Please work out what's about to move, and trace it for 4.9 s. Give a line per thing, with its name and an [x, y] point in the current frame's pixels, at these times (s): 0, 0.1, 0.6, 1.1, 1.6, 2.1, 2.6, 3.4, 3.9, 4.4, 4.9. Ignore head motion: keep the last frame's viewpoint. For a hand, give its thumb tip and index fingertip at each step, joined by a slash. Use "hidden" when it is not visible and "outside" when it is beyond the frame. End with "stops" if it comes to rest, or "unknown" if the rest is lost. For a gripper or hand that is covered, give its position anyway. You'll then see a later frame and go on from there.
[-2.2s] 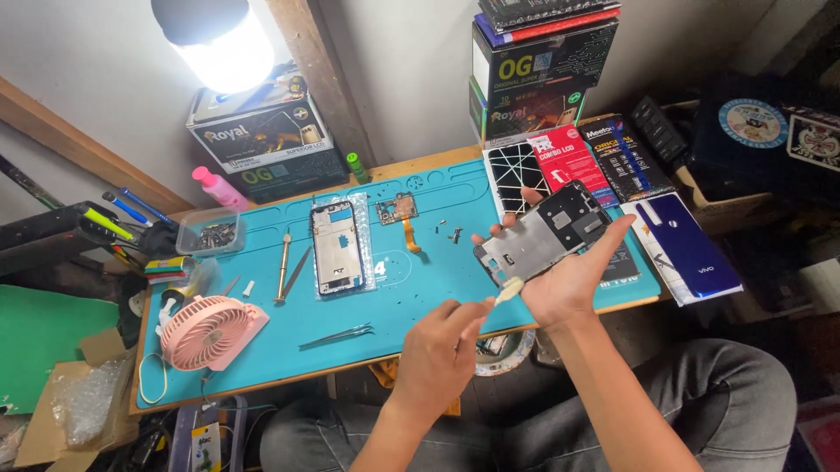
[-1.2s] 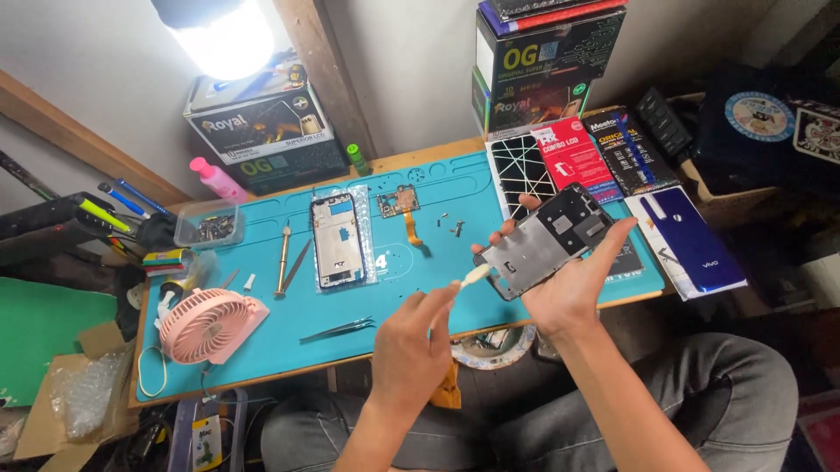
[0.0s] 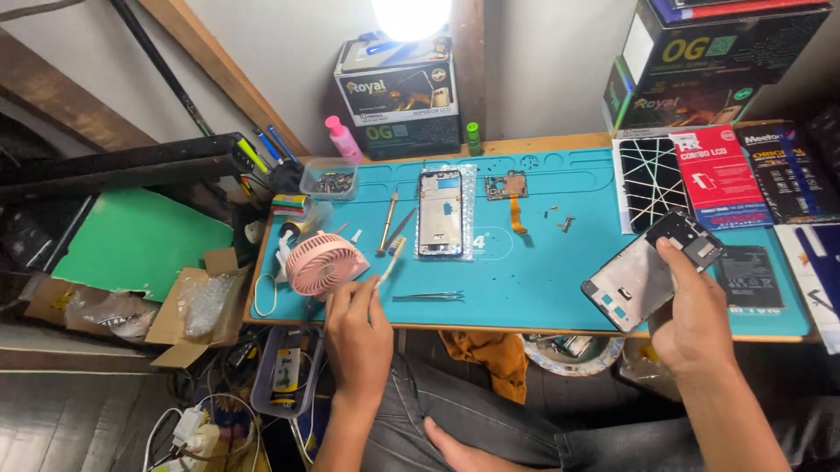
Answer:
silver and black phone mid-frame: [651, 271] [644, 266] [636, 259] [617, 282] [614, 285] [616, 287] [631, 300] [627, 313] [605, 312] [599, 289] [598, 283]
green and white toothbrush: [381, 279] [377, 280] [360, 300] [372, 290] stops
curved metal tweezers: [428, 296] [428, 296] [428, 296] [461, 298] [525, 307] [522, 304] [535, 328] [544, 369] [519, 307] [515, 282] [503, 302]
left hand: [376, 298]/[377, 278] [370, 292]/[372, 276] [429, 302]/[426, 283] [474, 304]/[468, 292] [531, 310]/[526, 306] [549, 303]/[532, 283] [549, 329]/[559, 308] [531, 343]/[549, 332] [544, 315]/[545, 314] [539, 282]/[530, 273] [510, 293]/[516, 297]
right hand: [669, 250]/[662, 249] [669, 251]/[657, 249] [666, 260]/[665, 258] [652, 285]/[652, 266] [638, 280]/[658, 243] [637, 285]/[661, 244] [650, 316]/[682, 274] [653, 326]/[732, 277] [639, 303]/[636, 281] [624, 274]/[635, 253] [626, 269]/[635, 237]

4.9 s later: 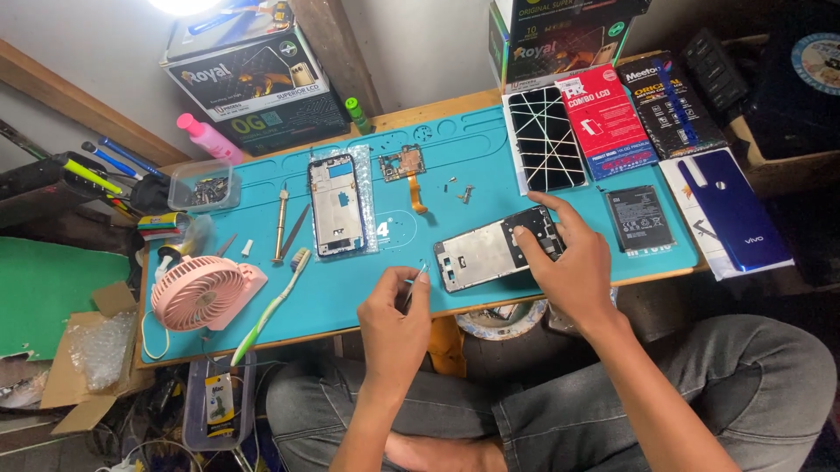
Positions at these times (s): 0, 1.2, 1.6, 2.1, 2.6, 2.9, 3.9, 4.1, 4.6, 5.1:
curved metal tweezers: [411, 288] [417, 286] [415, 286] [416, 283] [415, 281] [414, 280] [420, 280] [417, 265] [419, 273] [415, 258]
left hand: [416, 278]/[424, 280] [431, 277]/[431, 283] [430, 277]/[433, 283] [433, 277]/[434, 279] [430, 278]/[434, 279] [429, 276]/[434, 277] [434, 278]/[436, 280] [429, 260]/[431, 260] [432, 266]/[433, 269] [429, 252]/[430, 253]

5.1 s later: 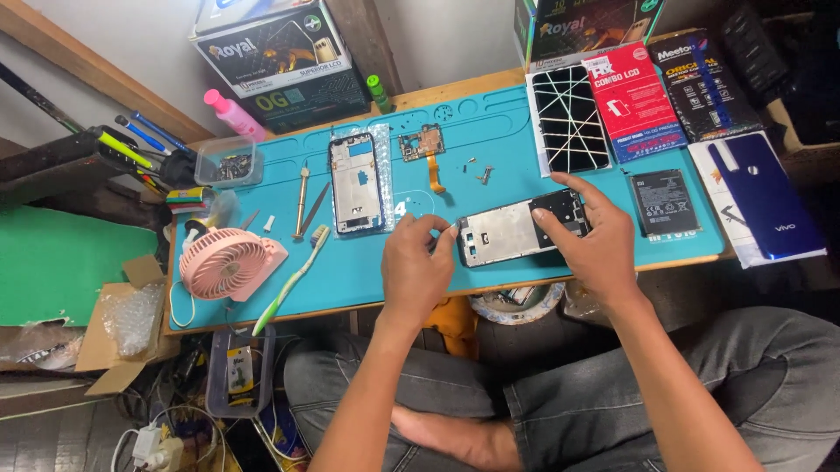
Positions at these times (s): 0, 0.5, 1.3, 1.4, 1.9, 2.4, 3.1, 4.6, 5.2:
silver and black phone mid-frame: [524, 228] [535, 244] stops
curved metal tweezers: [434, 240] [433, 267] [435, 268] [435, 268] [438, 267] [434, 270] [439, 266] [440, 271] [438, 273]
left hand: [449, 234]/[450, 235] [450, 263]/[455, 265] [452, 264]/[454, 266] [454, 265]/[454, 267] [452, 259]/[455, 264] [454, 259]/[454, 267] [457, 254]/[455, 258] [458, 254]/[456, 262] [454, 258]/[453, 265]

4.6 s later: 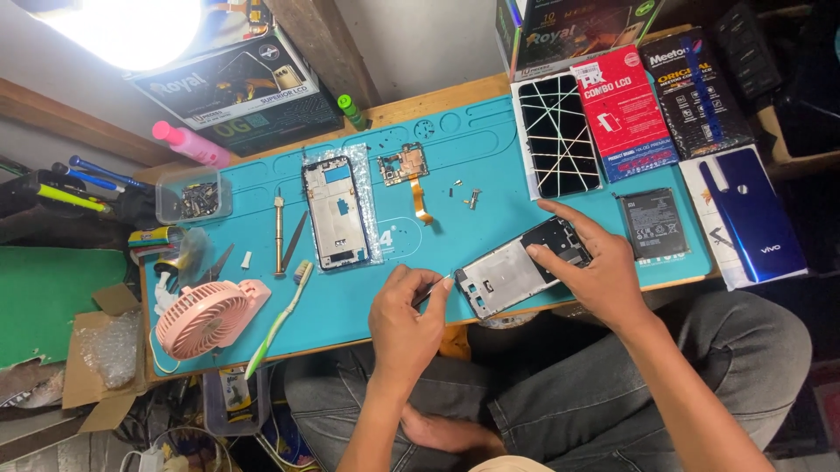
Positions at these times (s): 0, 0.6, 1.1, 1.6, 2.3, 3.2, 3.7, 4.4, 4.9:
silver and black phone mid-frame: [522, 267] [522, 265] [522, 255] [520, 253] [521, 255] [530, 248] [541, 193] stops
curved metal tweezers: [428, 294] [426, 296] [433, 284] [429, 280] [430, 278] [410, 270] stops
black smartphone: hidden [255, 457] [255, 457] [255, 457] [255, 457] [255, 457] [251, 440] [252, 430] [246, 442]
left hand: [446, 284]/[444, 292] [443, 288]/[441, 296] [446, 273]/[450, 279] [442, 270]/[446, 274] [441, 265]/[443, 272] [396, 326]/[386, 313] [279, 431]/[238, 455] [281, 426]/[245, 441] [275, 428]/[236, 452]
right hand: [532, 250]/[539, 201] [531, 247]/[538, 200] [537, 237]/[547, 199] [535, 237]/[548, 199] [534, 237]/[547, 197] [544, 240]/[557, 197] [513, 246]/[512, 224] [464, 340]/[463, 327] [442, 361]/[438, 343]

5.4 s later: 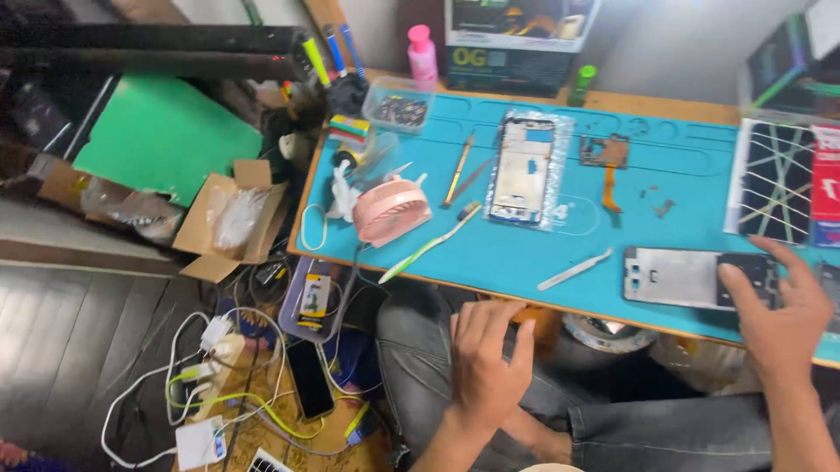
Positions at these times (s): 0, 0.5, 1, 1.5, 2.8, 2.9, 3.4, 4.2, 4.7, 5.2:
silver and black phone mid-frame: [698, 279] [667, 285] [652, 283] stops
curved metal tweezers: [574, 271] [591, 267] [595, 288] [591, 288] [588, 296] [587, 294] [587, 297] [587, 300] [585, 295] [589, 300]
left hand: [529, 326]/[523, 304] [607, 267]/[616, 258] [631, 282]/[627, 289] [628, 282]/[624, 289] [626, 287]/[618, 296] [624, 289]/[616, 296] [626, 293]/[619, 300] [624, 292]/[618, 301] [623, 288]/[616, 298] [625, 292]/[621, 303]

